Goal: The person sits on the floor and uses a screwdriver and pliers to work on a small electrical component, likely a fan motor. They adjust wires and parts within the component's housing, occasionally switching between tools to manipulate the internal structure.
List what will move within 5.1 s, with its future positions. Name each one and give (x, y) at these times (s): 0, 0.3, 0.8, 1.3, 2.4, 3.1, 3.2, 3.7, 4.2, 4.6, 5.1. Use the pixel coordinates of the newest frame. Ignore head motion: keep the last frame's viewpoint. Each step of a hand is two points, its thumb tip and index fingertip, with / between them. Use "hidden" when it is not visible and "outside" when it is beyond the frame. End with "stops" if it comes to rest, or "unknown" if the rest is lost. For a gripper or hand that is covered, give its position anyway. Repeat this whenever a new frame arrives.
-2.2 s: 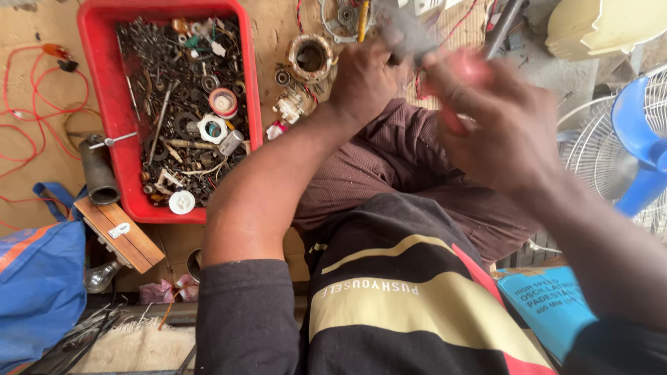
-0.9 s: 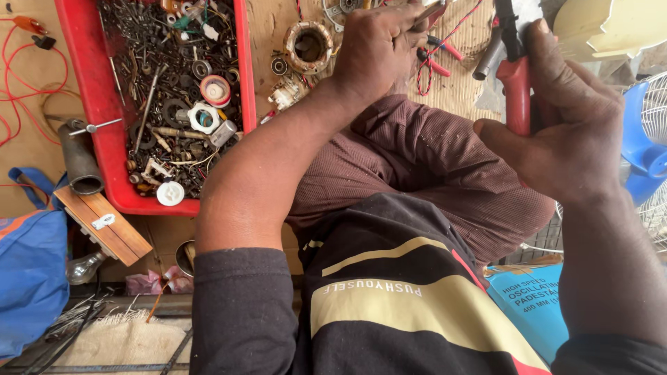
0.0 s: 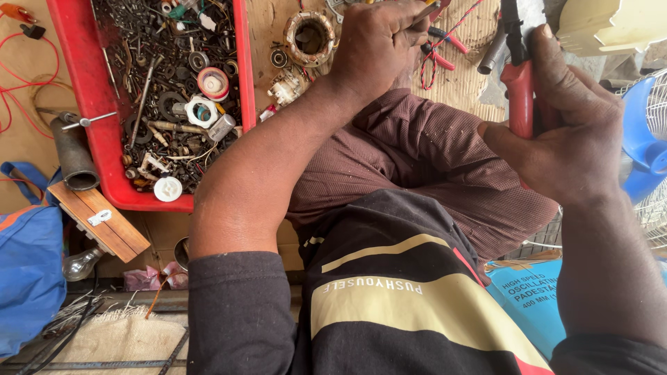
red-handled combination pliers: (520, 67) (517, 72) (501, 100) (480, 104) (531, 113) (516, 63) (518, 64) (507, 67) (490, 18) (437, 17) (400, 12)
long yellow-sleeved screwdriver shaft: (422, 16) (422, 18) (425, 47) (429, 60) (433, 50) (387, 16) (395, 14) (401, 8) (382, 8) (371, 4) (396, 7)
left hand: (427, 25)/(431, 8) (424, 28)/(426, 25) (424, 38)/(426, 49) (427, 63)/(429, 50) (434, 63)/(435, 48) (398, 27)/(401, 27) (399, 25)/(404, 23) (404, 18)/(410, 19) (389, 13)/(388, 25) (365, 26)/(378, 29) (360, 21)/(378, 13)
right hand: (482, 127)/(533, 32) (483, 130)/(530, 35) (470, 156)/(511, 83) (452, 157)/(485, 100) (474, 136)/(521, 54) (482, 132)/(535, 46) (479, 132)/(531, 45) (476, 131)/(523, 43) (460, 85)/outside (444, 49)/(401, 22) (438, 44)/(391, 5)

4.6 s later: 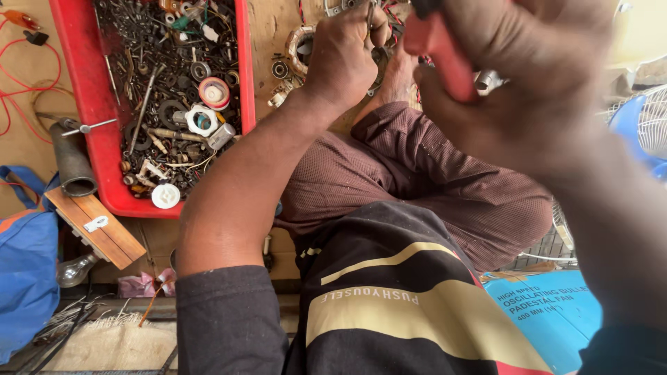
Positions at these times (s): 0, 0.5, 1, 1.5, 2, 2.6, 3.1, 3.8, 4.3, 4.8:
red-handled combination pliers: (436, 31) (402, 26) (453, 51) (530, 70) (539, 87) (563, 101) (518, 149) (424, 174) (379, 172) (379, 169)
long yellow-sleeved screwdriver shaft: (370, 16) (394, 20) (416, 23) (436, 26) (428, 20) (370, 28) (354, 35) (227, 72) (149, 132) (220, 110)
left hand: (365, 36)/(376, 39) (359, 32)/(377, 24) (380, 33)/(385, 44) (418, 39)/(420, 28) (423, 35)/(429, 21) (376, 36)/(383, 44) (360, 35)/(367, 39) (231, 70)/(218, 59) (76, 141)/(93, 141) (194, 108)/(192, 99)
right hand: (442, 60)/(403, 35) (437, 56)/(394, 20) (469, 97)/(453, 33) (483, 128)/(550, 55) (478, 99)/(521, 29) (514, 165)/(515, 95) (498, 197)/(496, 148) (430, 203)/(432, 169) (383, 186)/(387, 170) (377, 174)/(385, 160)

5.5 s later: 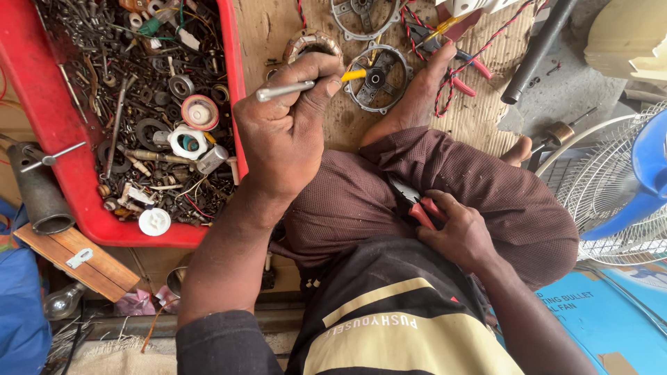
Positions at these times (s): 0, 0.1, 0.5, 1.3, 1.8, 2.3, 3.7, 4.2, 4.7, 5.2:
red-handled combination pliers: (421, 209) (421, 210) (462, 205) (524, 200) (540, 136) (594, 137) (425, 209) stops
long yellow-sleeved screwdriver shaft: (318, 83) (321, 85) (347, 79) (380, 77) (449, 73) (455, 75) (546, 106) (465, 106) (444, 98) (428, 64)
left hand: (335, 79)/(333, 64) (340, 79)/(338, 64) (364, 75)/(369, 60) (406, 73)/(419, 67) (457, 85)/(460, 78) (462, 89)/(464, 84) (386, 151)/(377, 104) (365, 105)/(353, 107) (370, 95)/(352, 104) (372, 96)/(358, 102)
right hand: (422, 233)/(428, 191) (423, 234)/(429, 192) (464, 233)/(465, 189) (531, 252)/(514, 198) (543, 222)/(590, 171) (522, 201)/(519, 125) (460, 123)/(462, 114) (411, 104)/(417, 97) (393, 95)/(399, 87) (383, 79)/(388, 73)

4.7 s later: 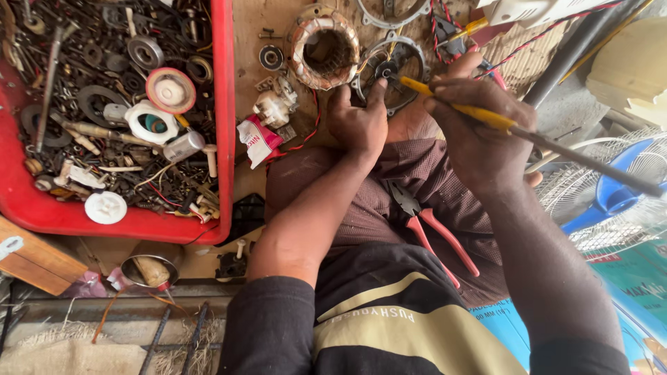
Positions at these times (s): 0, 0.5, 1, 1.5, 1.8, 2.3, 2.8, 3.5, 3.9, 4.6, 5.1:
red-handled combination pliers: (421, 220) (421, 220) (421, 220) (421, 220) (421, 220) (421, 220) (420, 206) (451, 231) (525, 226) (478, 216) (453, 214)
long yellow-sleeved screwdriver shaft: (500, 123) (490, 77) (508, 74) (291, 116) (171, 119) (176, 114) stops
round metal motor end cover: (390, 74) (390, 74) (382, 64) (395, 54) stops
small pointed metal strip: hidden hidden hidden hidden hidden hidden (194, 239) (209, 229) (255, 228) (399, 209) (432, 213)
left hand: (382, 81)/(358, 87) (384, 82)/(365, 85) (391, 79)/(354, 70) (172, 260)/(162, 255) (162, 251)/(156, 250) (216, 227)/(214, 223) (199, 242)/(194, 238) (208, 241)/(206, 225) (257, 238)/(247, 231) (397, 230)/(403, 191) (427, 230)/(434, 197)
right hand: (430, 101)/(441, 94) (422, 79)/(431, 73) (439, 93)/(445, 72) (275, 145)/(257, 99) (223, 198)/(203, 158) (352, 191)/(344, 162) (428, 218)/(447, 209) (464, 279)/(441, 245) (500, 263)/(484, 229) (441, 260)/(437, 237) (435, 264)/(432, 247)

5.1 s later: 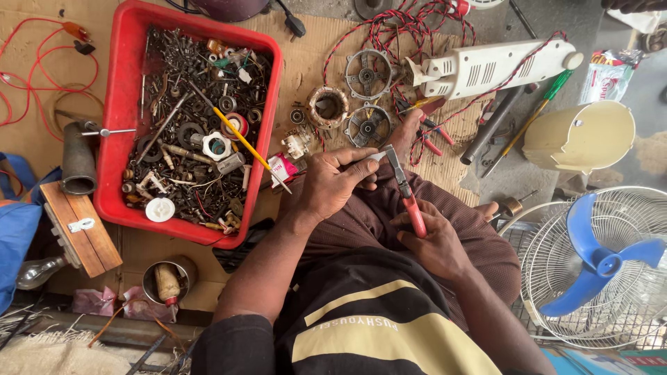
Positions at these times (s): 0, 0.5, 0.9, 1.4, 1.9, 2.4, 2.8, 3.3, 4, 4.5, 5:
red-handled combination pliers: (407, 196) (405, 197) (406, 190) (411, 185) (409, 184) (404, 186) (401, 185) (335, 172) (233, 166) stops
round metal motor end cover: (368, 127) (368, 127) (368, 127) (368, 127) (368, 127) (368, 127) (368, 127) (368, 127) (368, 127) (363, 143) (371, 142)
small pointed metal strip: (377, 156) (379, 154) (384, 146) (387, 141) (384, 142) (380, 143) (377, 143) (253, 152) (363, 152) (396, 149) (380, 148)
left hand: (373, 162)/(378, 150) (372, 154)/(380, 148) (375, 142)/(382, 142) (373, 137)/(377, 141) (372, 138)/(373, 143) (369, 137)/(371, 142) (367, 138)/(369, 141) (248, 164)/(250, 155) (354, 163)/(357, 160) (360, 162)/(353, 156) (370, 168)/(360, 161)
right hand: (401, 239)/(397, 223) (407, 241)/(403, 238) (403, 233)/(399, 228) (402, 235)/(397, 222) (401, 231)/(395, 218) (399, 230)/(392, 219) (399, 226)/(394, 223) (343, 210)/(338, 196) (361, 156)/(352, 147) (394, 154)/(396, 150) (382, 151)/(384, 144)

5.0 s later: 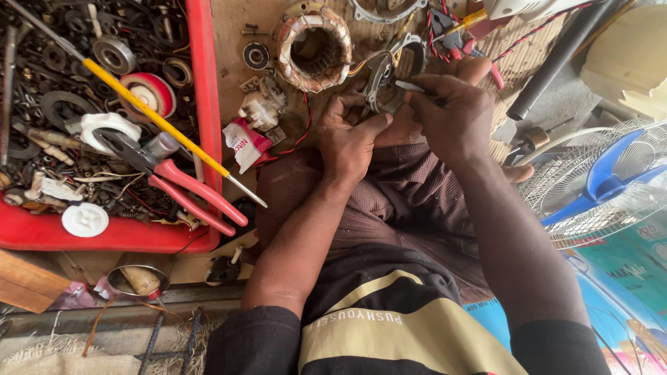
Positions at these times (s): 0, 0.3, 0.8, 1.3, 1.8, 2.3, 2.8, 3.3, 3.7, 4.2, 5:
small pointed metal strip: (409, 86) (402, 82) (401, 84) (401, 85) (409, 83) (412, 74) (407, 75) (404, 74) (406, 73) (410, 73) (419, 76)
right hand: (413, 96)/(416, 79) (410, 89)/(411, 74) (409, 89)/(410, 79) (409, 90)/(411, 79) (415, 88)/(418, 76) (417, 82)/(422, 69) (410, 83)/(415, 69) (407, 80)/(413, 68) (411, 80)/(416, 68) (414, 81)/(421, 70) (423, 82)/(428, 73)

